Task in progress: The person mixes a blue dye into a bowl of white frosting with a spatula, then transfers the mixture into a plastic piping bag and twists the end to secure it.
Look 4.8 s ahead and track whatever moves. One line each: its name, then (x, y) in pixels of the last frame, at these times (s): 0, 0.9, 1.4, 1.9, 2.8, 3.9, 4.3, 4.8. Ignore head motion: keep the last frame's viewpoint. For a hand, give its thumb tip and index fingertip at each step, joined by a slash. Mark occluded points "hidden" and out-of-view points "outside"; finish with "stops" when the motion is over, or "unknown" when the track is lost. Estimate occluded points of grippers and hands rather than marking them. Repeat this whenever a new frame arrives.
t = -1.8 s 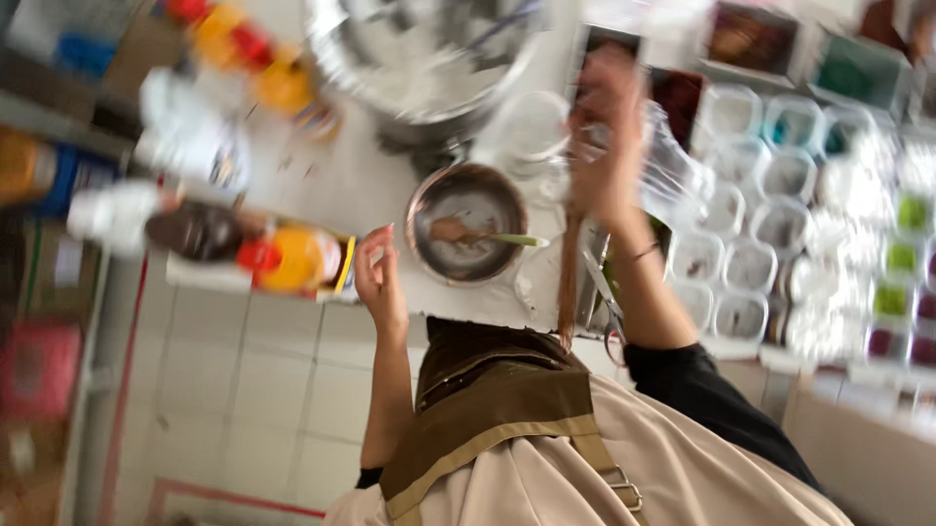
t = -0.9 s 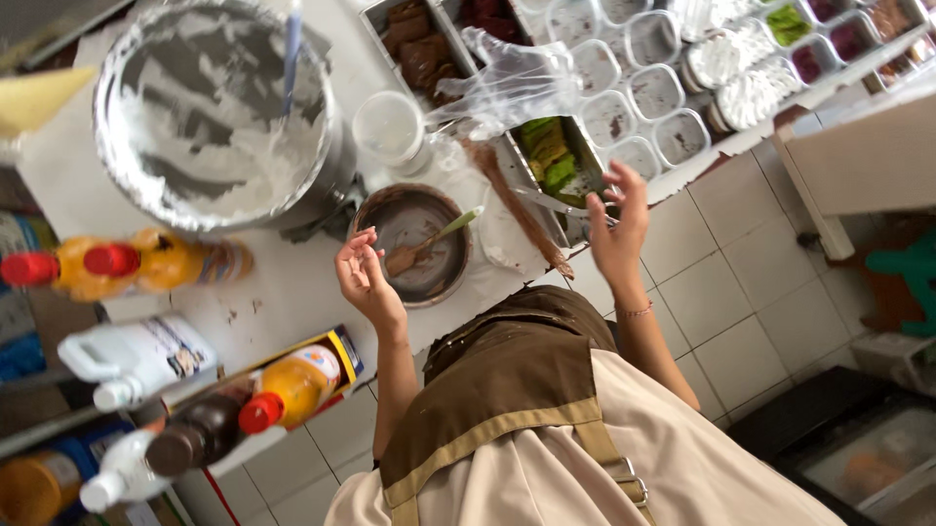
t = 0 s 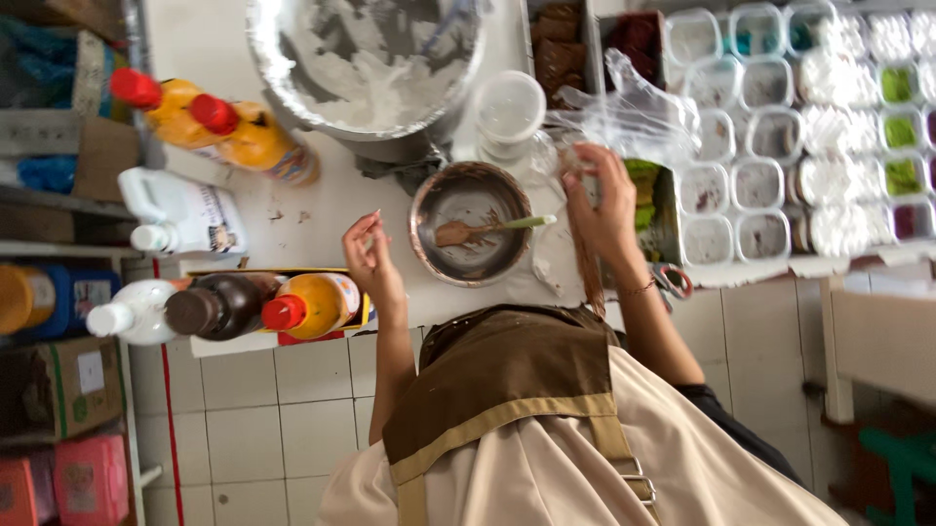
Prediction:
blue-handled spatula: (443, 29) (424, 12) outside outside outside outside outside outside
large metal mixing bowl: (369, 51) outside outside outside outside outside outside outside
left hand: (378, 230)/(370, 219) (388, 122)/(327, 98) (324, 92)/(323, 89) (306, 75)/(323, 62) (304, 67)/(330, 61) stops
right hand: (573, 175)/(576, 146) outside outside outside outside outside outside outside

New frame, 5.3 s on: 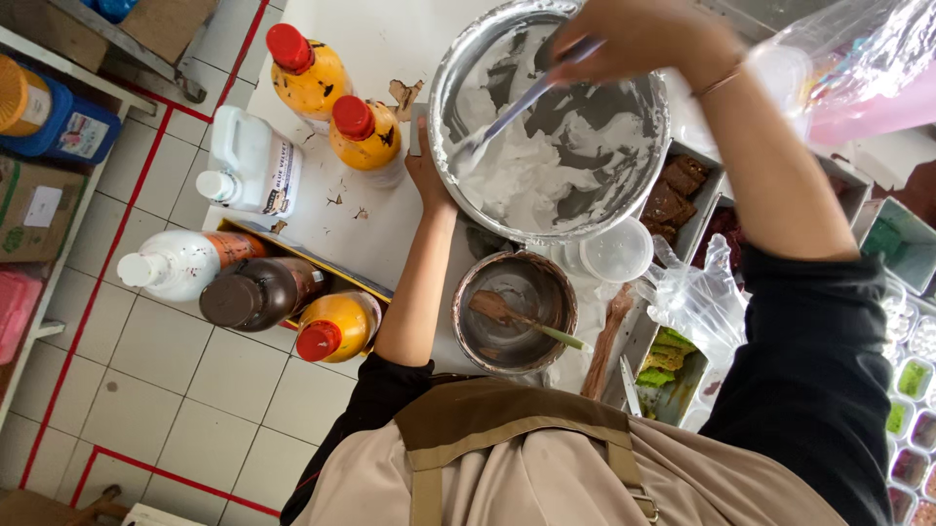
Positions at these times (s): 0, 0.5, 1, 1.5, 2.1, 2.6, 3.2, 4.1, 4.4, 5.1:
blue-handled spatula: (518, 107) (553, 108) (592, 95) (557, 89) (540, 71) (556, 140) (579, 99) (532, 143) (533, 143) (694, 222)
large metal mixing bowl: (548, 120) (546, 124) (546, 121) (547, 120) (550, 118) (547, 124) (544, 123) (555, 130) (555, 130) (532, 143)
left hand: (421, 122)/(443, 130) (422, 121)/(444, 124) (424, 116)/(448, 126) (425, 118)/(449, 127) (428, 117)/(451, 126) (428, 118)/(446, 124) (422, 126)/(436, 126) (430, 124)/(443, 124) (431, 126)/(443, 126) (449, 224)/(429, 198)
right hand: (553, 83)/(556, 65) (607, 108)/(619, 93) (622, 115)/(662, 128) (594, 97)/(607, 101) (583, 86)/(608, 94) (586, 138)/(593, 119) (603, 97)/(620, 97) (560, 130)/(566, 134) (565, 131)/(572, 134) (768, 271)/(761, 279)

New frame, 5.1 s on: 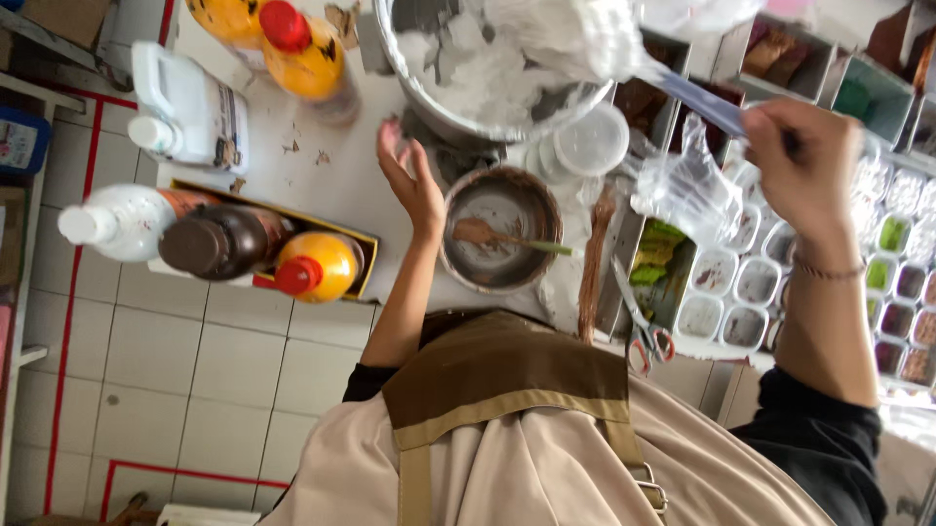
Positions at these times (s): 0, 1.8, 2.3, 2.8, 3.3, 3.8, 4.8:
blue-handled spatula: (665, 80) hidden hidden (475, 7) (625, 137) (536, 304) hidden
left hand: (414, 143)/(388, 120) (391, 265)/(376, 256) (409, 137)/(378, 89) (397, 121)/(381, 73) (409, 207)/(381, 186) (411, 256)/(412, 250) (429, 285)/(435, 279)

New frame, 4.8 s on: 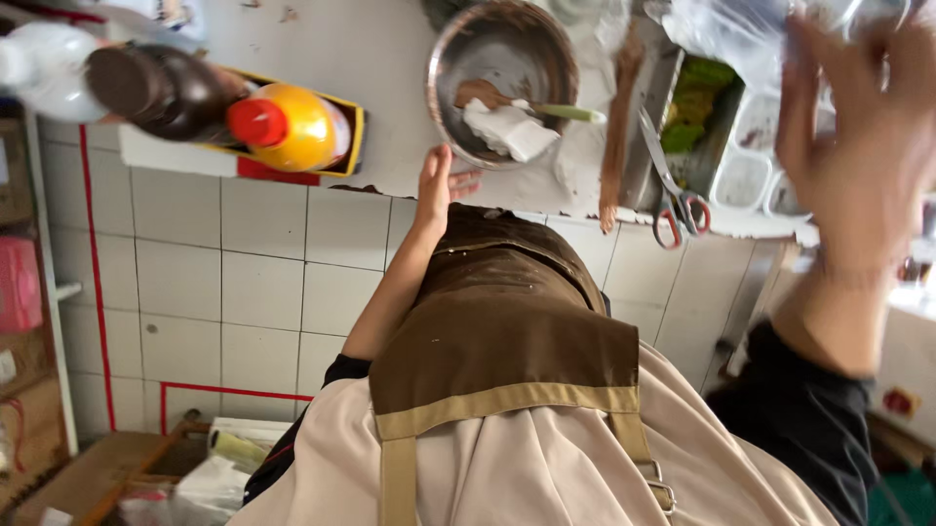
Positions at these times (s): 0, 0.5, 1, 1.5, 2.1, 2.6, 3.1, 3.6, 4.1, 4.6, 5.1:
white plastic dye jug: (164, 15) (164, 15) (164, 15) outside (506, 180) (589, 260) (576, 286) (575, 264) (570, 257) (561, 249) (510, 237)
white screw cap: outside outside outside (241, 23) (467, 146) (559, 235) (546, 283) (558, 250) (475, 186) (442, 169) (441, 163)
small blue-stained inner plug: hidden hidden hidden hidden hidden hidden hidden hidden (557, 243) (545, 239) (490, 239)
left hand: (444, 149)/(451, 146) (333, 186)/(318, 184) (299, 189)/(283, 188) (324, 174)/(286, 168) (469, 158)/(484, 92) (564, 265)/(581, 227) (546, 321)/(563, 279) (578, 272)/(568, 237) (489, 198)/(474, 173) (451, 175)/(431, 157) (507, 276)/(488, 201)
right hand: (799, 121)/(794, 108) (387, 44)/(359, 10) outside outside (520, 179)/(514, 154) (594, 280)/(601, 264) (589, 320)/(599, 304) (578, 297)/(593, 282) (575, 289)/(588, 279) (567, 284)/(579, 275) (521, 269)/(535, 250)

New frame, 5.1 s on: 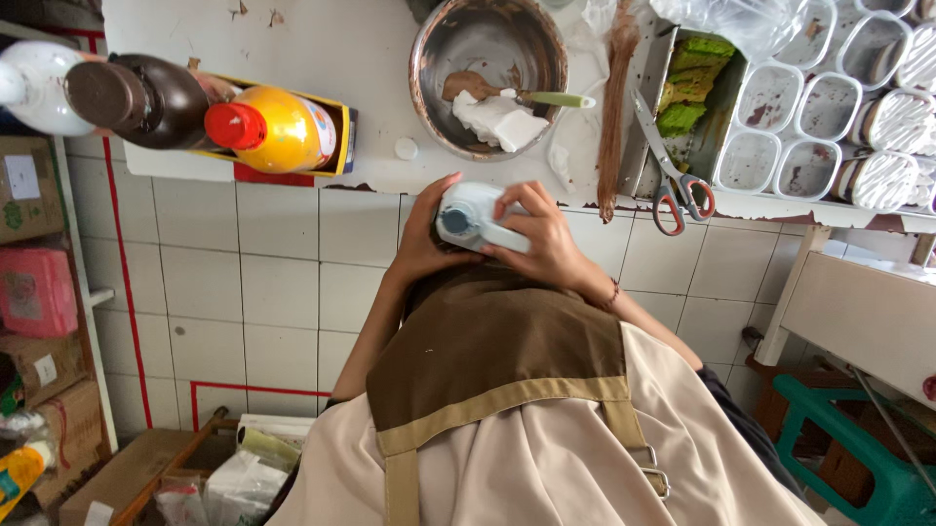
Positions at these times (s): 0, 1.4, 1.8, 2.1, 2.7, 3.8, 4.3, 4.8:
white plastic dye jug: (480, 219) (452, 186) (451, 189) (453, 189) (463, 185) (460, 183) stops
small blue-stained inner plug: (455, 221) (448, 190) stops
left hand: (479, 260)/(452, 182) (482, 214)/(447, 155) (480, 212)/(447, 155) (480, 210)/(449, 154) (480, 207)/(448, 157) (478, 204)/(444, 150) (477, 201)/(444, 153) (472, 209)/(444, 152)
right hand: (486, 249)/(499, 229) (433, 215)/(444, 172) (430, 221)/(438, 163) (435, 226)/(445, 158) (434, 226)/(449, 162) (434, 229)/(435, 178) (432, 230)/(436, 178) (430, 216)/(440, 177)

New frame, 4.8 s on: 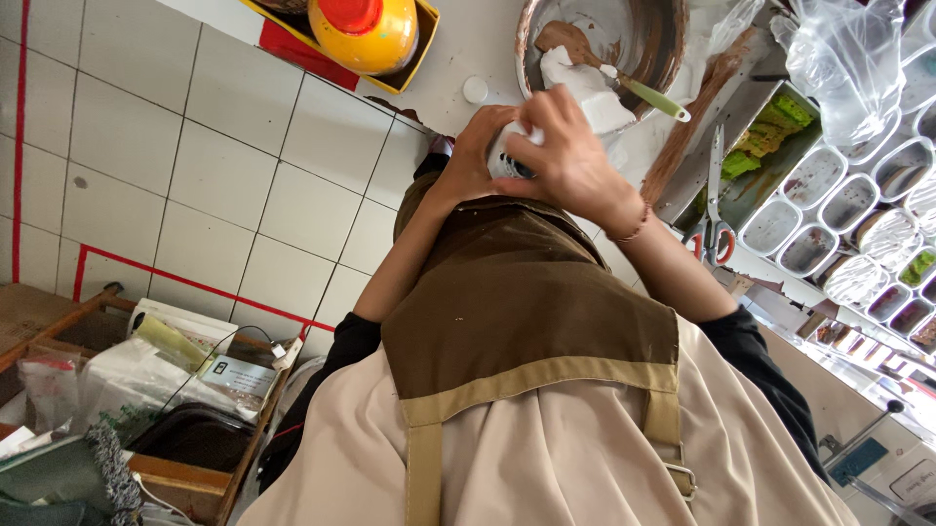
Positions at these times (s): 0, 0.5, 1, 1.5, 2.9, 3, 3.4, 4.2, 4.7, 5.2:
white plastic dye jug: (515, 152) (528, 154) (546, 170) (597, 228) (634, 230) (635, 230) (636, 230) (636, 225) (635, 225) (657, 216)
small blue-stained inner plug: (522, 165) (531, 164) (539, 175) (719, 246) (748, 279) (752, 276) (753, 271) (752, 265) (754, 263) (774, 293)
left hand: (525, 187)/(518, 112) (530, 188)/(521, 115) (532, 203)/(538, 128) (568, 255)/(588, 175) (601, 244)/(635, 190) (601, 244)/(633, 193) (603, 243)/(629, 201) (602, 237)/(629, 198) (601, 237)/(627, 197) (621, 236)/(653, 170)
right hand: (495, 186)/(522, 147) (496, 191)/(538, 135) (534, 185)/(554, 163) (743, 259)/(707, 232) (771, 293)/(730, 266) (772, 291)/(734, 264) (775, 286)/(735, 260) (773, 277)/(734, 253) (774, 277)/(734, 252) (787, 309)/(760, 285)

